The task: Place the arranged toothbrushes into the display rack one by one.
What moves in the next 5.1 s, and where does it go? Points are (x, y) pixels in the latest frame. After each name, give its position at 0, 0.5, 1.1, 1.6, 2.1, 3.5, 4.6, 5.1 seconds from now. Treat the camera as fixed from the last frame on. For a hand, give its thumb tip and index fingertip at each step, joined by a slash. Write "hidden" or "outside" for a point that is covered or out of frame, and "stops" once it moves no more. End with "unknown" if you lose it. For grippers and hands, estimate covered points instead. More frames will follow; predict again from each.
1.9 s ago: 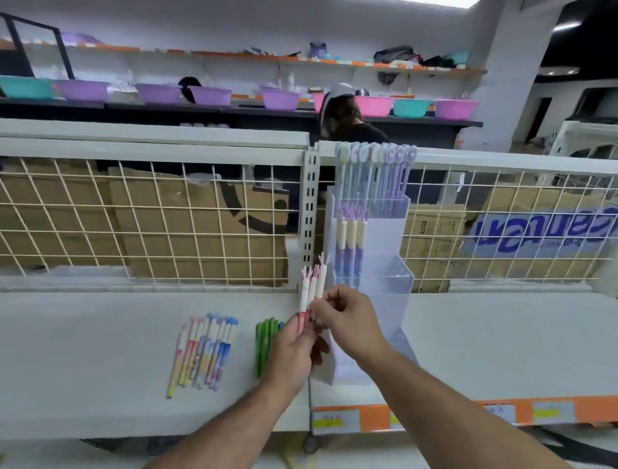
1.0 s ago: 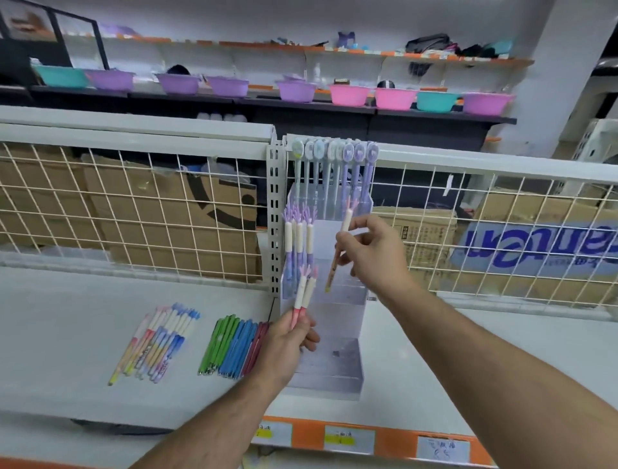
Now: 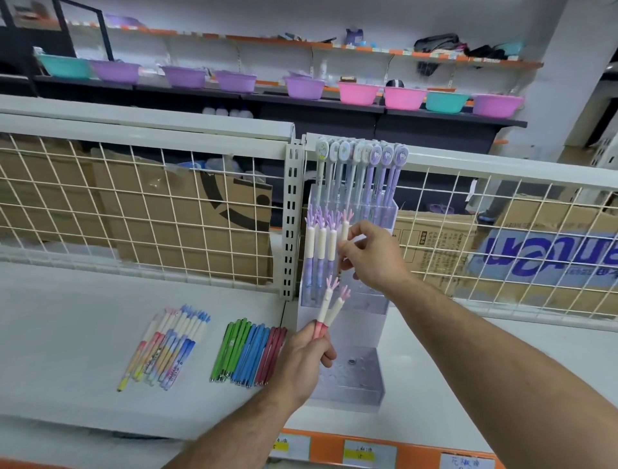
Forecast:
pink and cream pen-like toothbrush: (326, 325) (326, 324) (345, 290) (350, 246) (343, 256) (343, 254) (343, 254) hidden
pink and cream pen-like toothbrush: (320, 323) (320, 322) (323, 323) (323, 321) (323, 322) (330, 324) (351, 248) (343, 260)
left hand: (328, 339)/(334, 350) (327, 335)/(337, 341) (328, 332)/(337, 346) (327, 330)/(335, 348) (328, 329)/(336, 348) (334, 334)/(344, 347) (345, 367)/(338, 352) (344, 366)/(339, 351)
right hand: (343, 240)/(347, 243) (345, 315)/(348, 306) (352, 274)/(353, 284) (356, 228)/(356, 238) (347, 247)/(345, 259) (334, 319)/(335, 316) (357, 236)/(359, 240) (347, 255)/(349, 257)

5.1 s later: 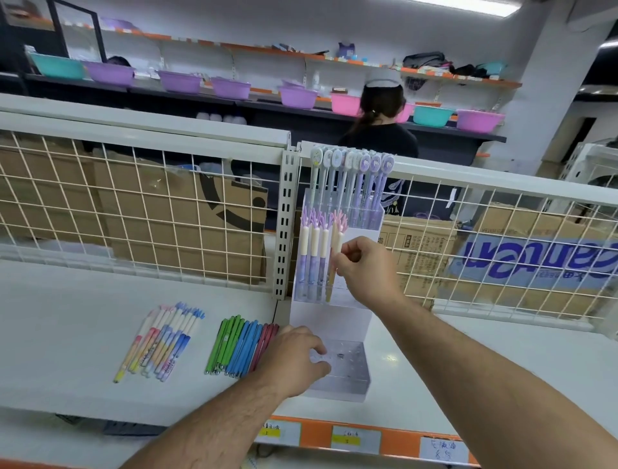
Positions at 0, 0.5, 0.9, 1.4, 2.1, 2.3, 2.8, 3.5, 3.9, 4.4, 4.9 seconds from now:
pink and yellow pen-like toothbrush: (147, 341) (147, 341) (147, 341) (147, 341) (131, 333) (130, 334) (130, 350) (110, 329) (119, 322) (214, 316) (314, 324)
pink and yellow pen-like toothbrush: (141, 342) (141, 342) (141, 342) (141, 342) (128, 332) (128, 335) (127, 335) (111, 328) (117, 321) (207, 315) (304, 322)
pink and yellow pen-like toothbrush: (133, 347) (133, 347) (133, 347) (133, 347) (124, 334) (123, 335) (124, 333) (111, 327) (114, 319) (200, 316) (299, 322)
left hand: (333, 357)/(328, 344) (332, 358)/(328, 344) (317, 370)/(315, 345) (202, 358)/(207, 349) (127, 345)/(121, 337) (129, 343)/(115, 340) (123, 344)/(116, 345) (105, 338)/(106, 337) (122, 324)/(132, 324) (209, 329)/(223, 327) (326, 327)/(332, 334)
right hand: (338, 254)/(340, 255) (337, 283)/(342, 279) (324, 324)/(327, 320) (217, 351)/(218, 347) (168, 354)/(175, 359) (169, 354)/(176, 360) (169, 352)/(179, 360) (169, 352)/(180, 362) (169, 345)/(175, 341) (207, 315)/(216, 325) (308, 314)/(317, 316)

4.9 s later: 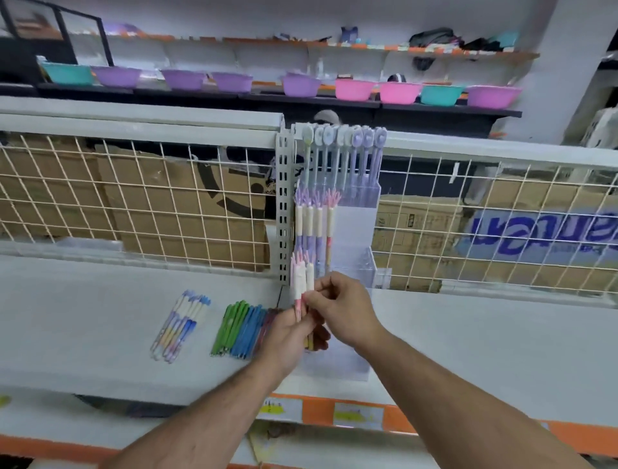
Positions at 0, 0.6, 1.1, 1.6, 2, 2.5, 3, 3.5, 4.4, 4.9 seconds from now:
pink and yellow pen-like toothbrush: (311, 303) (360, 226) (338, 235) (337, 237) (341, 235) (339, 230) (339, 230) (339, 230) hidden hidden
pink and yellow pen-like toothbrush: (302, 302) (312, 288) (315, 290) (316, 290) (317, 290) (320, 290) (326, 283) (350, 224) (340, 234) (340, 234)
pink and yellow pen-like toothbrush: (296, 302) (307, 292) (309, 294) (310, 294) (311, 295) (312, 297) (315, 297) stops
left hand: (324, 306)/(330, 313) (318, 295)/(331, 303) (317, 297)/(331, 305) (319, 299)/(331, 307) (320, 300)/(332, 309) (325, 298)/(335, 311) (326, 298)/(337, 310) (323, 302)/(334, 315) (323, 302)/(334, 316) (334, 304)/(340, 321)
right hand: (306, 294)/(314, 296) (361, 215)/(365, 223) (343, 220)/(345, 227) (339, 226)/(340, 231) (341, 227)/(345, 232) (319, 284)/(324, 282) (323, 279)/(330, 280) (351, 212)/(354, 218) (334, 264)/(340, 268) (319, 294)/(327, 294)

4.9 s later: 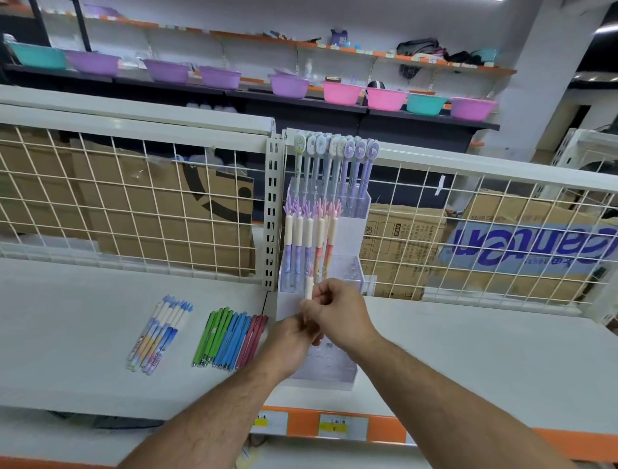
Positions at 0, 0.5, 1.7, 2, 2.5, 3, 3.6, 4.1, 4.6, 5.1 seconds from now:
pink and yellow pen-like toothbrush: (307, 308) (333, 273) (329, 251) stops
blue and cream pen-like toothbrush: (154, 334) (154, 334) (154, 334) (154, 334) (154, 334) (154, 334) (154, 334) (142, 328) (142, 327) (157, 312)
blue and cream pen-like toothbrush: (151, 332) (151, 332) (151, 332) (151, 332) (151, 332) (151, 332) (151, 332) (140, 328) (138, 325) (153, 312)
blue and cream pen-like toothbrush: (147, 329) (147, 329) (147, 329) (147, 329) (147, 329) (147, 329) (147, 329) (139, 326) (137, 320) (149, 304)
left hand: (321, 314)/(326, 331) (327, 344)/(322, 326) (325, 347)/(320, 332) (326, 347)/(320, 332) (320, 354)/(312, 332) (227, 355)/(229, 342) (134, 337)/(133, 333) (129, 335)/(123, 337) (122, 334)/(121, 336) (137, 318)/(139, 330)
right hand: (306, 304)/(315, 304) (330, 260)/(343, 259) (328, 242)/(336, 250) (324, 255)/(336, 256) (321, 288)/(329, 281) (237, 319)/(242, 314) (186, 346)/(191, 344) (183, 344)/(189, 347) (185, 342)/(190, 348) (161, 320)/(163, 323)

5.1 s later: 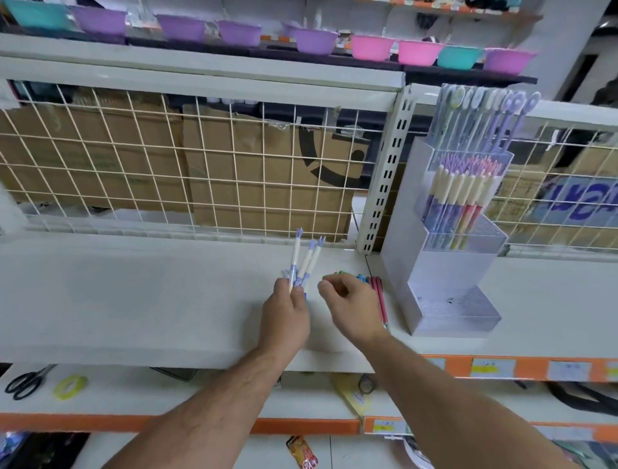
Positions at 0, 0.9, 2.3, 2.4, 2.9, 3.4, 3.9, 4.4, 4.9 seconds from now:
blue and cream pen-like toothbrush: (306, 277) (458, 253) (479, 202) (479, 203) (480, 200) (483, 200) (506, 197) stops
blue and cream pen-like toothbrush: (299, 277) (451, 255) (456, 262) (458, 262) (461, 262) (463, 262) (470, 262) (477, 259) (498, 238)
blue and cream pen-like toothbrush: (293, 270) (436, 253) (439, 264) stops
left hand: (297, 283)/(298, 293) (458, 270)/(468, 276) (458, 274)/(466, 279) (459, 273)/(467, 278) (460, 273)/(469, 277) (460, 273)/(469, 279) (459, 276)/(472, 278) (462, 274)/(475, 277) (457, 275)/(466, 278)
right hand: (322, 282)/(321, 285) (463, 255)/(467, 263) (479, 196)/(484, 203) (479, 195)/(484, 202) (489, 204)/(488, 202) (474, 206)/(477, 210) (470, 271)/(472, 264) (469, 261)/(475, 264) (484, 242)/(489, 244)

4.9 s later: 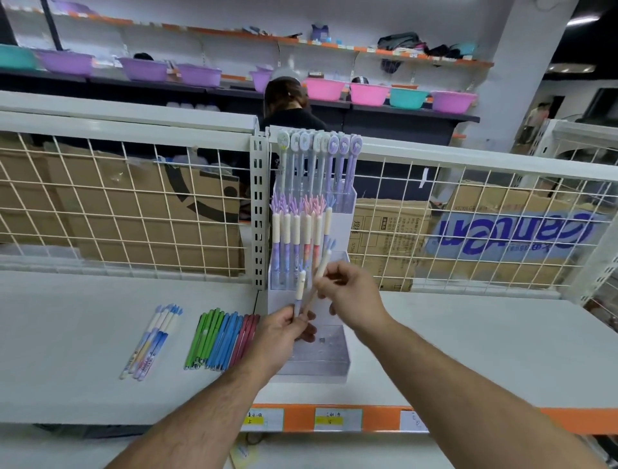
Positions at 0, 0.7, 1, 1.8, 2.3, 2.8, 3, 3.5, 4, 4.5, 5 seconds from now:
blue and cream pen-like toothbrush: (318, 278) (328, 241) (326, 241) (327, 239) (327, 239) (327, 239) hidden hidden hidden hidden hidden
blue and cream pen-like toothbrush: (297, 304) (298, 301) (298, 300) (308, 300) (331, 258) (332, 239) (328, 247) stops
left hand: (303, 315)/(313, 318) (300, 316)/(312, 319) (301, 315)/(312, 319) (311, 313)/(318, 321) (322, 347)/(317, 329) (321, 348)/(315, 334) (321, 347)/(315, 333) (320, 347)/(314, 333) (320, 347)/(314, 333) (296, 359)/(298, 339) (167, 366)/(175, 353)
right hand: (316, 281)/(318, 284) (332, 234)/(330, 238) (329, 238)/(331, 251) (312, 306)/(312, 312) (328, 258)/(335, 263) (335, 230)/(338, 236) (329, 244)/(332, 251) (331, 252)/(330, 259) (328, 270)/(332, 270) (303, 319)/(307, 306) (192, 348)/(200, 335)

